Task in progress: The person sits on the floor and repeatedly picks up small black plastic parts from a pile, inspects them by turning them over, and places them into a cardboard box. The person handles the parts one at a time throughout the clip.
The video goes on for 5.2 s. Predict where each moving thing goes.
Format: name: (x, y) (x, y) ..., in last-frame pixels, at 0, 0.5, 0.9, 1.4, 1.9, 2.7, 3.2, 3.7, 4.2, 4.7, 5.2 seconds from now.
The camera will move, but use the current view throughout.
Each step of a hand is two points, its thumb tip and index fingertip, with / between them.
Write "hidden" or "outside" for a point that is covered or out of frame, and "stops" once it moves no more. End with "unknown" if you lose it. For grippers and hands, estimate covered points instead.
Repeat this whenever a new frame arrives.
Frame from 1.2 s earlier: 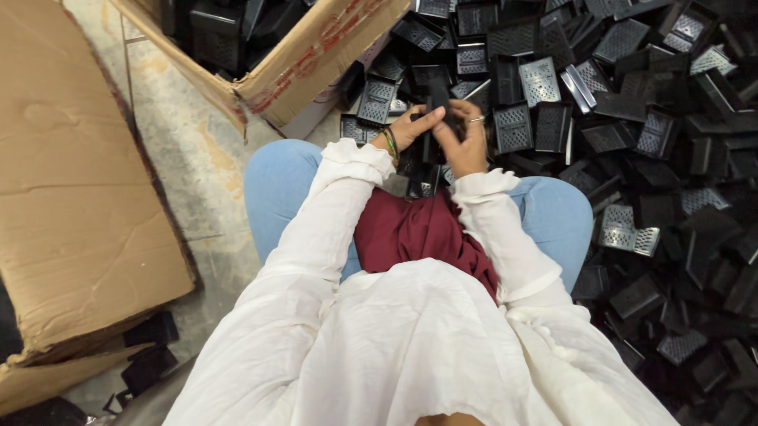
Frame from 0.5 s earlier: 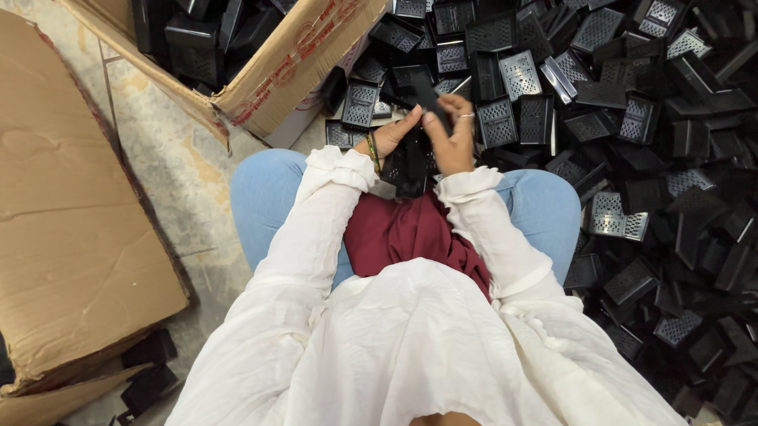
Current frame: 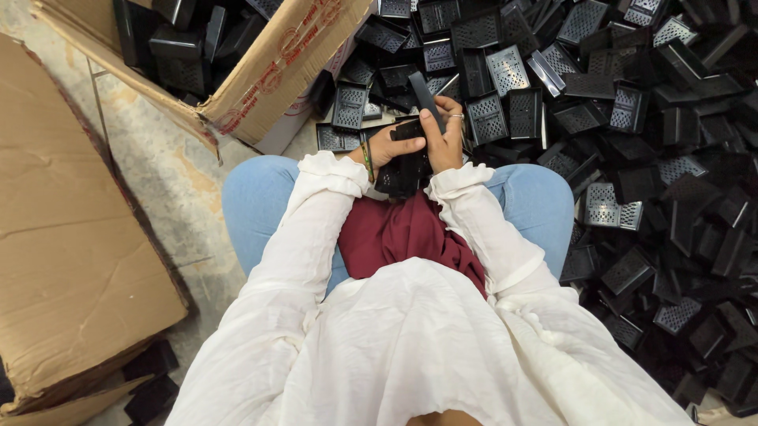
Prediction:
black plastic case: (425, 99) (428, 96) (424, 102) (418, 121) (429, 103) hidden hidden hidden hidden hidden hidden
black perforated plastic tray: (403, 163) (401, 165) (395, 151) (390, 148) (384, 144) (313, 78) (357, 123) (362, 126) (363, 143) (333, 129) (333, 129)
left hand: (420, 142)/(430, 128) (420, 142)/(435, 128) (411, 122)/(418, 116) (405, 110)/(408, 102) (399, 105)/(407, 102) (259, 32)/(291, 40) (349, 71)/(353, 77) (363, 68)/(363, 73) (381, 87)/(374, 87) (391, 130)/(382, 124) (383, 135)/(373, 128)
right hand: (426, 114)/(436, 100) (432, 108)/(435, 100) (424, 117)/(432, 96) (419, 135)/(422, 113) (434, 121)/(440, 112) (480, 106)/(494, 96) (407, 161)/(406, 147) (478, 136)/(523, 102) (491, 131)/(505, 113) (491, 333)/(493, 342) (569, 200)/(554, 182)

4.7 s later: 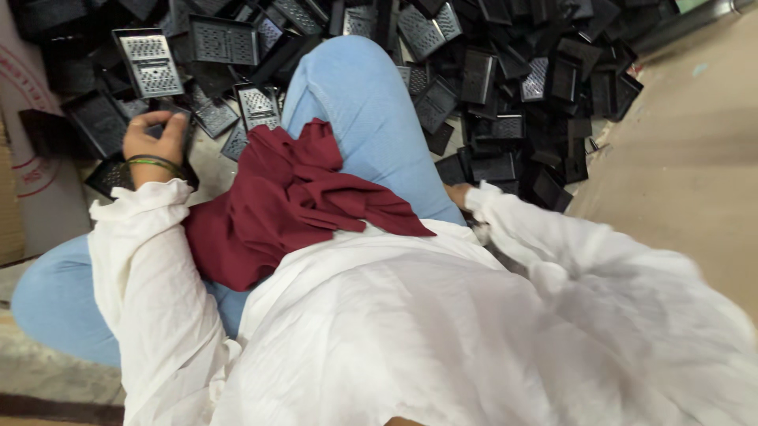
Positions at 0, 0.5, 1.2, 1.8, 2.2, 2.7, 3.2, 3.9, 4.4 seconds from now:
bunch of black plastic grater parts: (486, 112) (486, 112) (503, 12) outside outside outside outside (164, 28) (165, 45)
left hand: (180, 109)/(167, 110) (180, 119)/(166, 120) (191, 125)/(175, 127) (196, 127)/(179, 129) (209, 127)/(189, 123) (222, 126)/(203, 120) (240, 120)/(218, 111) (206, 72)/(197, 69) (202, 71)/(208, 81)
right hand: (427, 207)/(436, 211) (388, 47)/(368, 39) (486, 23)/(509, 1) outside outside outside outside (231, 49)/outside (207, 103)/(165, 14)

